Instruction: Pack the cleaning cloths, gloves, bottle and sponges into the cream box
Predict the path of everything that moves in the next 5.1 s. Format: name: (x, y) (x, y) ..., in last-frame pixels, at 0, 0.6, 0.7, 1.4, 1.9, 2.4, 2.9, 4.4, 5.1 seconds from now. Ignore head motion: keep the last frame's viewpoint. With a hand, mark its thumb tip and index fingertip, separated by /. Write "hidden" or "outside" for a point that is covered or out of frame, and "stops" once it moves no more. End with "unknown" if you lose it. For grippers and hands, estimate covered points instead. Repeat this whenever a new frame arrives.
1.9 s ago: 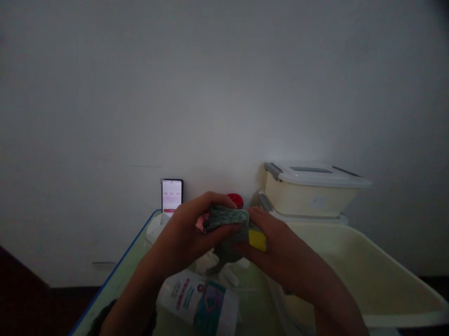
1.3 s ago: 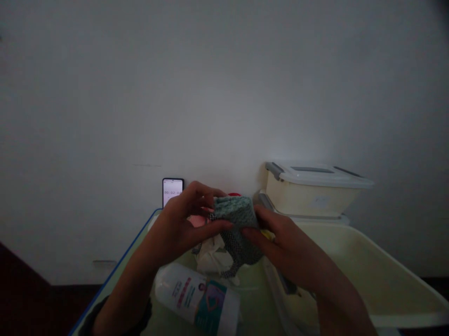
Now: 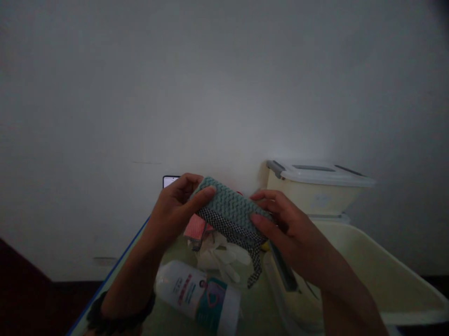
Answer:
green and gray scrubbing cloth: (230, 215) (227, 205) (227, 204) (223, 198) (228, 198) (226, 198) (239, 205) (323, 274) (316, 279)
left hand: (216, 190)/(212, 192) (207, 180)/(200, 187) (207, 180)/(200, 187) (201, 174)/(197, 190) (201, 184)/(207, 190) (203, 190)/(206, 181) (231, 213)/(225, 210) (301, 258)/(295, 248) (301, 260)/(296, 249)
right hand: (253, 215)/(249, 202) (243, 233)/(245, 219) (249, 225)/(247, 220) (239, 229)/(247, 208) (250, 224)/(247, 209) (257, 219)/(248, 212) (253, 209)/(272, 180) (323, 268)/(307, 258) (308, 270)/(315, 277)

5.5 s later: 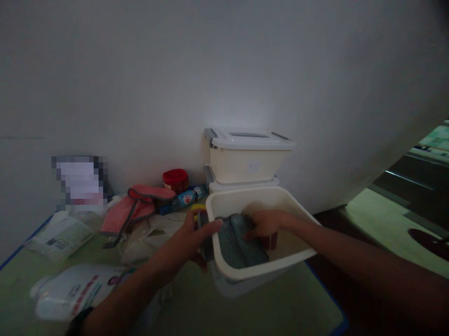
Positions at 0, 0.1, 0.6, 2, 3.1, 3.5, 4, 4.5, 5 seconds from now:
green and gray scrubbing cloth: (247, 240) (247, 240) (201, 235) (141, 223) (147, 231) (154, 231) (144, 233) stops
open cream box: (261, 238) (261, 241) (194, 277) (114, 250) (121, 248) (124, 249) (130, 246) (133, 245) (139, 242)
left hand: (223, 221)/(213, 213) (222, 226)/(218, 219) (131, 252)/(148, 217) (75, 224)/(88, 217) (73, 229)/(92, 216) (73, 230)/(90, 219) (74, 229)/(90, 218) (72, 231)/(88, 219) (75, 230)/(88, 222)
right hand: (244, 242)/(259, 245) (243, 242)/(257, 246) (201, 233)/(209, 221) (151, 218)/(154, 206) (155, 235)/(153, 218) (165, 239)/(160, 221) (156, 236)/(151, 220) (152, 248)/(147, 217) (165, 247)/(147, 221)

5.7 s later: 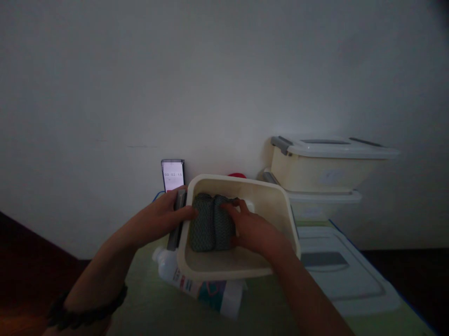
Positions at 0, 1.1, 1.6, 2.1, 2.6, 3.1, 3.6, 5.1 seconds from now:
green and gray scrubbing cloth: (224, 224) (335, 269) (336, 260) stops
open cream box: (236, 229) (347, 260) (342, 252) (352, 253) stops
pink cloth with gray trim: hidden (215, 202) (215, 202) (215, 202) (215, 202) (215, 199) (218, 206) (234, 223)
left hand: (200, 210)/(201, 204) (310, 243)/(299, 233) (303, 228)/(297, 234) (251, 225)/(245, 231) (209, 219)/(212, 201) (214, 214)/(211, 209) (213, 207)/(213, 213) (220, 225)/(223, 222)
right hand: (235, 241)/(222, 208) (333, 257)/(324, 247) (323, 243)/(320, 236) (302, 226)/(291, 221) (228, 238)/(221, 232) (228, 234)/(226, 227) (232, 228)/(231, 222) (239, 229)/(235, 217)

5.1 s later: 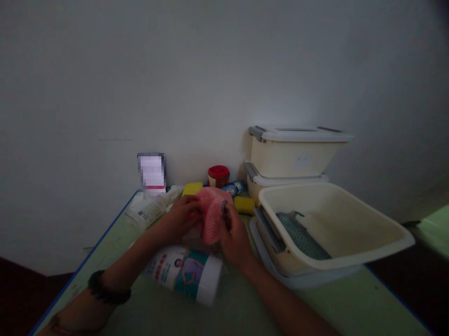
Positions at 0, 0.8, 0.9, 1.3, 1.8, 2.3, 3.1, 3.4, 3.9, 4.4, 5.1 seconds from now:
pink cloth with gray trim: (213, 211) (212, 209) (214, 208) (214, 207) (207, 195) (172, 199) (210, 234) (204, 236) stops
yellow sponge: (192, 189) (192, 189) (192, 189) (192, 189) (192, 189) (192, 189) (192, 189) (192, 189) (188, 202) stops
left hand: (201, 215)/(204, 213) (199, 215)/(203, 213) (198, 213)/(202, 210) (197, 214)/(199, 204) (180, 178)/(177, 171) (168, 177)/(169, 174) (166, 190)/(166, 188) (169, 198)/(170, 193) (162, 208)/(167, 197) (158, 211)/(164, 199) (178, 209)/(183, 194)
right hand: (218, 215)/(215, 205) (212, 226)/(217, 203) (211, 225)/(216, 203) (210, 224)/(214, 203) (217, 217)/(236, 189) (177, 202)/(185, 186) (208, 210)/(198, 212) (196, 206)/(193, 195) (188, 213)/(189, 202) (192, 213)/(195, 205) (204, 203)/(207, 196)

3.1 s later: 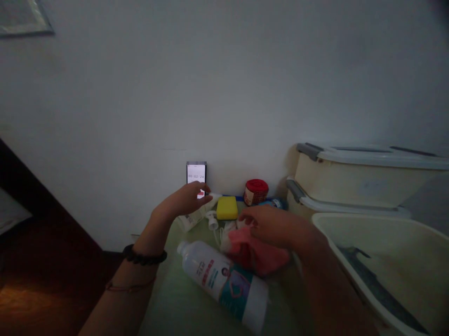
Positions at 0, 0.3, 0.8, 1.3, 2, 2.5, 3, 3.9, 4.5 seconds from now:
pink cloth with gray trim: (257, 252) (251, 252) (251, 252) (251, 252) (251, 252) (251, 252) (251, 252) (263, 265) (240, 186)
white pump bottle with teal label: (225, 283) (225, 283) (225, 283) (225, 283) (225, 283) (225, 283) (225, 283) (234, 295) (199, 324)
left hand: (213, 198)/(210, 195) (213, 205)/(212, 200) (206, 214)/(209, 204) (201, 215)/(206, 204) (219, 217)/(224, 203) (219, 223)/(224, 209) (218, 227)/(221, 222) (210, 305)/(234, 264) (202, 279)/(222, 298)
right hand: (254, 226)/(242, 225) (238, 218)/(233, 206) (227, 222)/(228, 211) (231, 223)/(233, 216) (243, 215)/(246, 209) unknown

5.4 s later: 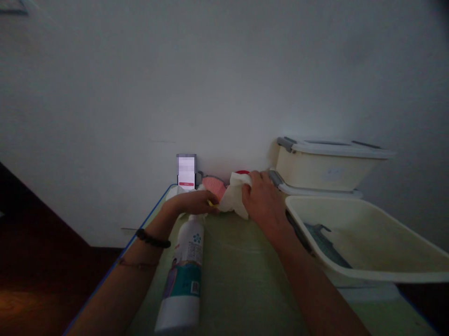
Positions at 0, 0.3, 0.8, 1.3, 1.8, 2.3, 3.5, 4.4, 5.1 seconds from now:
pink cloth with gray trim: (214, 188) (214, 188) (215, 186) (232, 234) (238, 232) stops
white pump bottle with teal label: (184, 275) (184, 275) (184, 275) (184, 275) (184, 275) (184, 275) (185, 266) (178, 248) (178, 248)
cream rubber gloves: (235, 195) (239, 200) (250, 253) stops
white disposable glove: hidden hidden (196, 197) (187, 196) (198, 177) (219, 194) (238, 219) (226, 163) (211, 178)
left hand: (218, 211)/(217, 209) (209, 190)/(209, 186) (190, 212)/(192, 194) (188, 201)/(187, 197) (197, 180)/(197, 181) (218, 176)/(216, 181) (196, 267)/(200, 224) (223, 194)/(223, 161) (205, 167)/(205, 178)
right hand: (249, 184)/(248, 180) (253, 189)/(250, 181) (231, 187)/(228, 182) (228, 208)/(216, 198) (216, 195)/(220, 184) (224, 184)/(226, 192) (235, 203)/(234, 206) (236, 158)/(233, 160) (232, 184)/(231, 182)

